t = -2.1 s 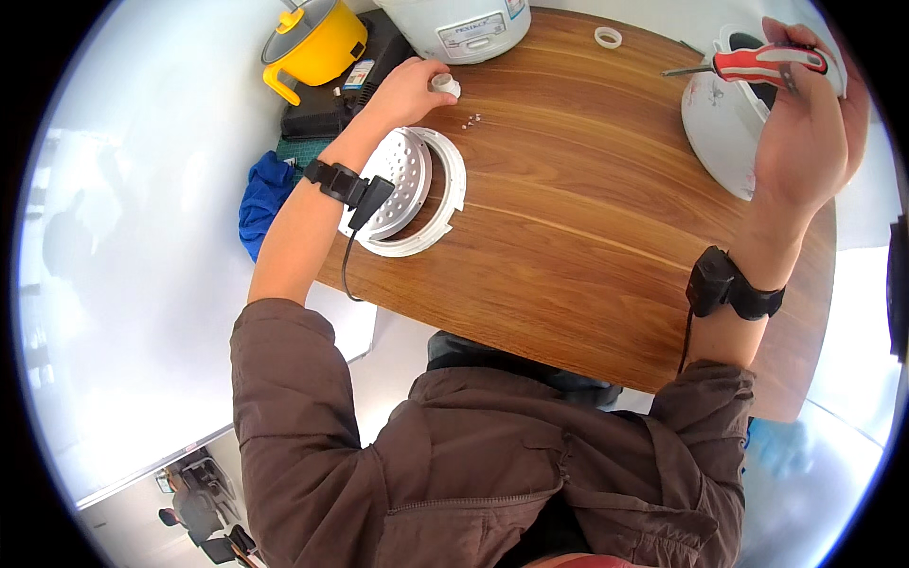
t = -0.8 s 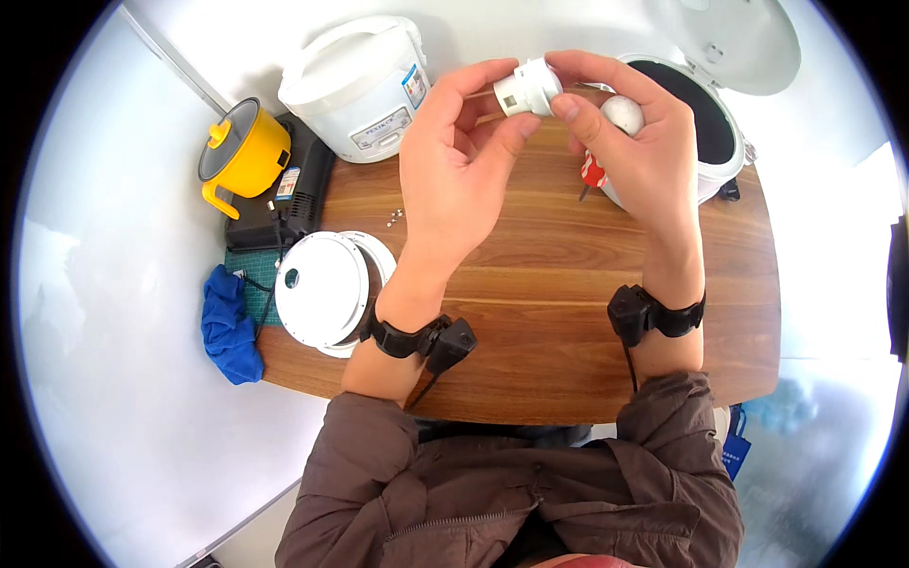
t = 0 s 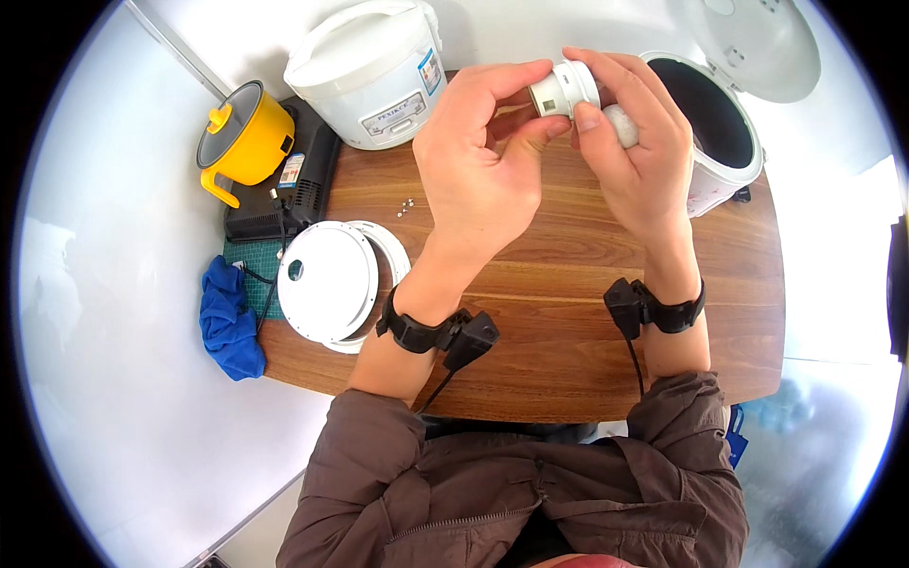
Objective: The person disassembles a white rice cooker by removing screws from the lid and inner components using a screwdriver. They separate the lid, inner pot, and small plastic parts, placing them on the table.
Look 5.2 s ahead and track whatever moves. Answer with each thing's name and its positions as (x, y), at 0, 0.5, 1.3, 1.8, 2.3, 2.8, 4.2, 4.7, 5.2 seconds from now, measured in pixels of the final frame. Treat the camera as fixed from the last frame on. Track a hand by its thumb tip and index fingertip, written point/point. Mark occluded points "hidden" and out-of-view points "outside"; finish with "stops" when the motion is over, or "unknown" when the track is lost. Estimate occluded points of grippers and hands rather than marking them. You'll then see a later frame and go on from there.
stars-and-stripes screwdriver: (621, 126) (626, 121) (565, 152) (591, 142) (613, 176) (619, 127) (619, 189) (610, 195) (611, 197)
white steam valve body: (550, 95) (557, 98) (508, 123) (500, 128) (562, 104) (540, 95) (489, 111) (500, 127) (510, 114)
white steam valve cap: (579, 87) (590, 96) (536, 126) (519, 113) (568, 76) (561, 71) (601, 86) (579, 89) (589, 80)
left hand: (543, 113)/(546, 69) (570, 108)/(559, 90) (456, 89)/(531, 101) (492, 88)/(540, 138) (580, 127)/(557, 54) (537, 104)/(550, 45) (457, 68)/(495, 142) (465, 73)/(510, 152) (463, 66)/(529, 138)
right hand: (573, 108)/(572, 58) (575, 106)/(576, 78) (504, 146)/(524, 92) (535, 140)/(521, 76) (570, 110)/(563, 75) (543, 133)/(564, 67) (591, 120)/(581, 72) (630, 76)/(536, 73) (642, 68)/(544, 57)

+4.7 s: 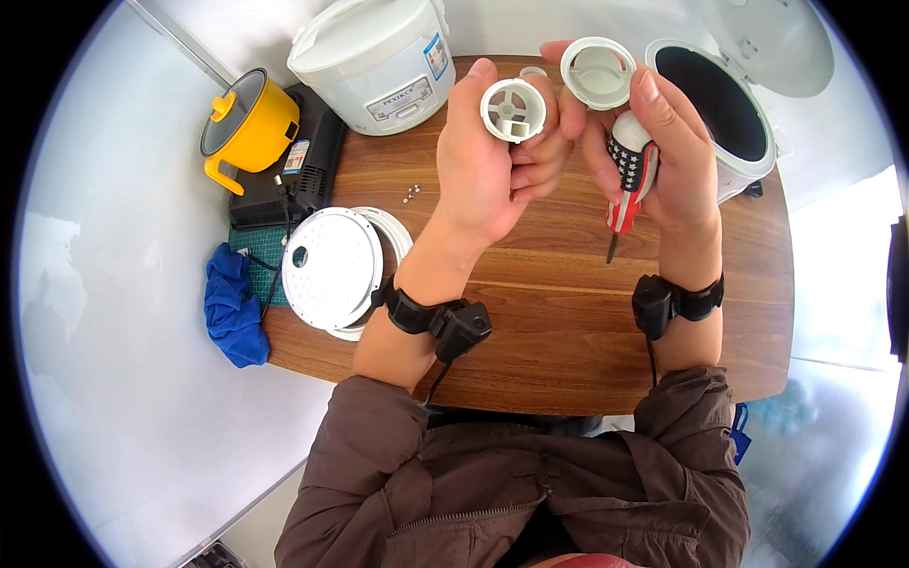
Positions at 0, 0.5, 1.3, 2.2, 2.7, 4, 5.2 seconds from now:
stars-and-stripes screwdriver: (628, 185) (629, 186) (476, 153) (497, 166) (498, 172) (544, 170) (545, 172)
white steam valve body: (513, 111) (522, 99) (344, 154) (358, 188) hidden (359, 190) (359, 190)
white steam valve cap: (598, 72) (607, 64) (438, 163) (415, 159) (413, 158) (409, 165) (409, 165)
left hand: (476, 55)/(523, 137) (474, 47)/(543, 123) (361, 163)/(362, 135) (367, 188)/(369, 159) (408, 202)/(420, 182) (412, 203)/(417, 198) (406, 157)/(405, 152)
right hand: (650, 62)/(551, 56) (662, 54)/(559, 40) (443, 179)/(450, 149) (420, 146)/(428, 149) (424, 145)/(434, 153) (511, 110)/(493, 115) (509, 112)/(491, 116)

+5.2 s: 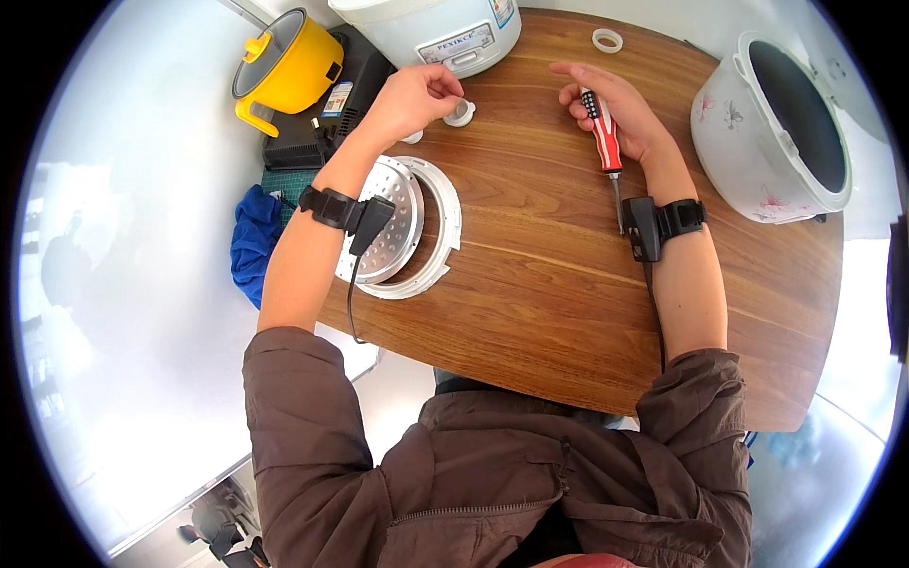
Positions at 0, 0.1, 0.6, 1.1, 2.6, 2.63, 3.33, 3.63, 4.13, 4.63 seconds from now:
stars-and-stripes screwdriver: (605, 139) (605, 139) (606, 139) (605, 139) (604, 134) (604, 134) (537, 231) (585, 258) (676, 228) (667, 189)
white steam valve cap: (460, 114) (460, 114) (460, 114) (448, 114) (426, 118) stops
round metal inner lid with white ring: (396, 226) (396, 226) (396, 226) (396, 226) (370, 226) (370, 226) (382, 224) (424, 223) (562, 146) (586, 81)
left hand: (456, 103)/(455, 97) (457, 104)/(457, 98) (455, 101)/(461, 96) (456, 126)/(459, 101) (471, 235)/(468, 203) (467, 239)/(460, 206) (358, 251)/(317, 230) (401, 262)/(359, 223) (530, 203)/(492, 118) (539, 114)/(520, 63)
right hand: (574, 70)/(553, 70) (573, 69)/(553, 70) (572, 69)/(552, 69) (574, 69)/(552, 70) (577, 67)/(556, 68) (577, 67)/(556, 68) (453, 213)/(460, 199) (497, 221)/(503, 202) (628, 156)/(632, 146) (626, 123)/(636, 123)

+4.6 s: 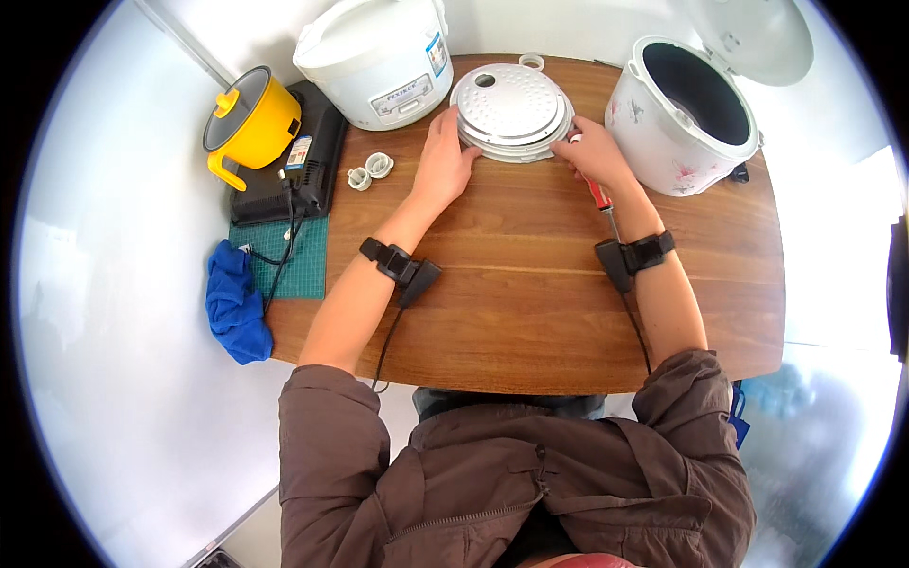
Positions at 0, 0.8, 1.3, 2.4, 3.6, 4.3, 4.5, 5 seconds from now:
stars-and-stripes screwdriver: (598, 192) (598, 195) hidden hidden (686, 361) (800, 350) (840, 348) (779, 129)
round metal inner lid with white ring: (511, 111) (516, 92) (544, 113) stops
white floral rice cooker with hinged lid: (682, 116) (682, 116) (681, 117) (626, 246) (612, 252) (604, 247) (611, 251) (602, 244)
left hand: (476, 148)/(455, 105) (471, 126)/(457, 103) (524, 151)/(528, 134) (513, 98)/(525, 46) (535, 68)/(538, 35) (568, 61)/(595, 47) (613, 97)/(627, 73) (577, 97)/(577, 71)
right hand: (552, 142)/(562, 141) (556, 140)/(566, 116) (689, 147)/(702, 118) (645, 363)/(648, 339) (616, 366)/(725, 279) unknown

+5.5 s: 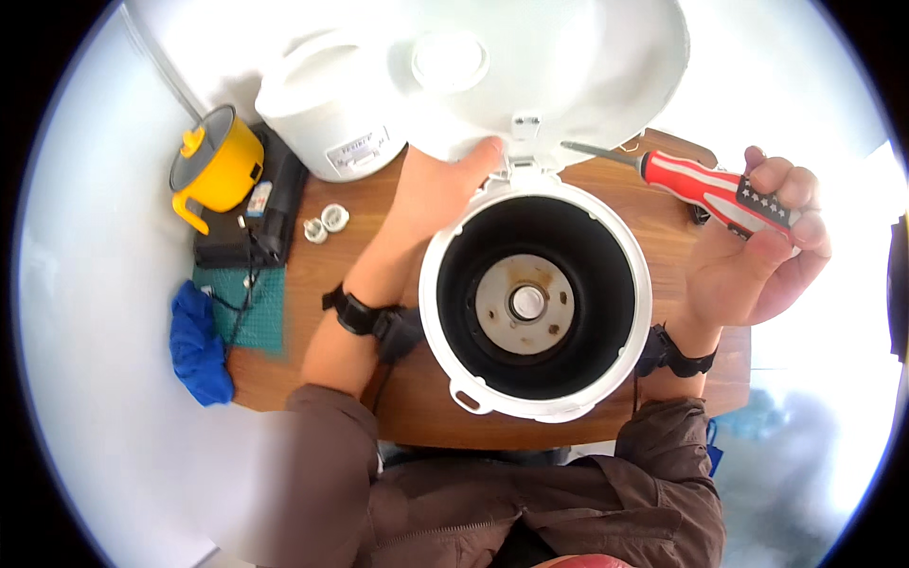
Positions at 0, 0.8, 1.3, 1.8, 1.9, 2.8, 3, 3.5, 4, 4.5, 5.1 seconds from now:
stars-and-stripes screwdriver: (699, 186) (671, 183) (668, 198) (649, 232) (647, 227) (593, 256) (626, 242) (625, 246) (647, 240) (654, 215) (650, 200)
white floral rice cooker with hinged lid: (534, 295) (538, 304) (539, 305) (540, 304) (541, 305) (541, 305) (544, 305) (542, 303) (542, 306) (587, 303) (602, 284)
left hand: (495, 143)/(495, 112) (502, 146)/(507, 121) (492, 134)/(495, 115) (493, 125)/(495, 99) (494, 125)/(496, 101) (495, 125)/(494, 92) (498, 125)/(497, 92) (496, 124)/(496, 105) (495, 126)/(491, 100) (492, 155)/(489, 131) (489, 167)/(496, 147)
right hand: (777, 247)/(796, 223) (744, 230)/(757, 189) (664, 229)/(732, 185) (650, 259)/(698, 305) (648, 258)/(688, 301) (577, 327)/(587, 305) (600, 319)/(662, 261) (565, 359)/(664, 251) (636, 285)/(683, 239) (709, 230)/(698, 224) (682, 227)/(675, 202)

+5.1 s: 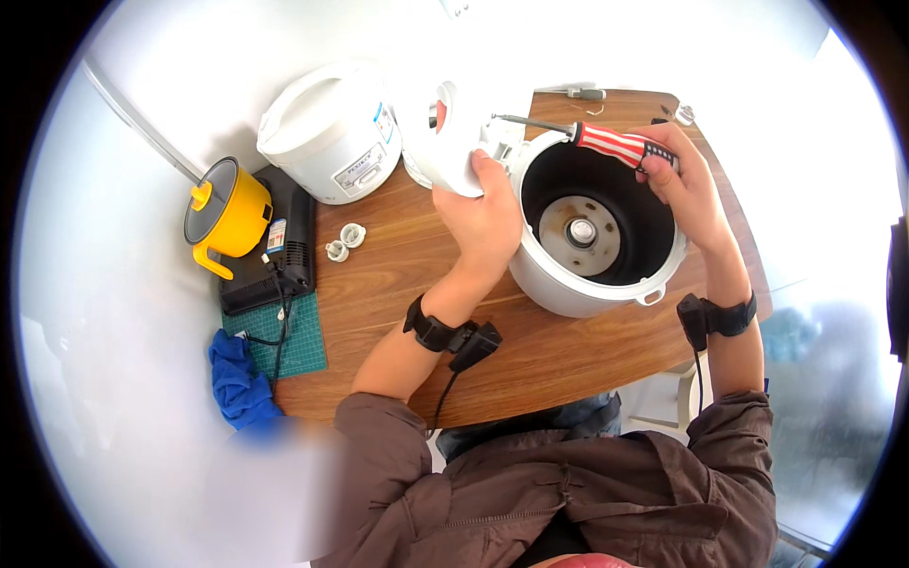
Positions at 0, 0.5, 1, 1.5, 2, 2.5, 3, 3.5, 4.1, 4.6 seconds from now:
stars-and-stripes screwdriver: (611, 143) (617, 149) (622, 145) (612, 145) (611, 149) (605, 151) (603, 150) (619, 220) (606, 157) (601, 158)
white floral rice cooker with hinged lid: (594, 224) (597, 223) (598, 221) (593, 221) (593, 221) (593, 222) (591, 229) (594, 243) (584, 227) (579, 230)
left hand: (474, 153)/(474, 136) (482, 155)/(474, 131) (486, 155)/(473, 128) (479, 153)/(480, 130) (483, 149)/(476, 123) (486, 152)/(471, 125) (504, 185)/(428, 127) (470, 219)/(477, 187) (442, 169)/(446, 145) (501, 153)/(485, 124)
right hand: (642, 156)/(632, 140) (635, 174)/(636, 129) (639, 151)/(644, 107) (639, 167)/(636, 113) (630, 182)/(625, 128) (612, 180)/(611, 132) (608, 178)/(607, 137) (631, 249)/(624, 202) (614, 180)/(616, 145) (606, 184)/(609, 146)

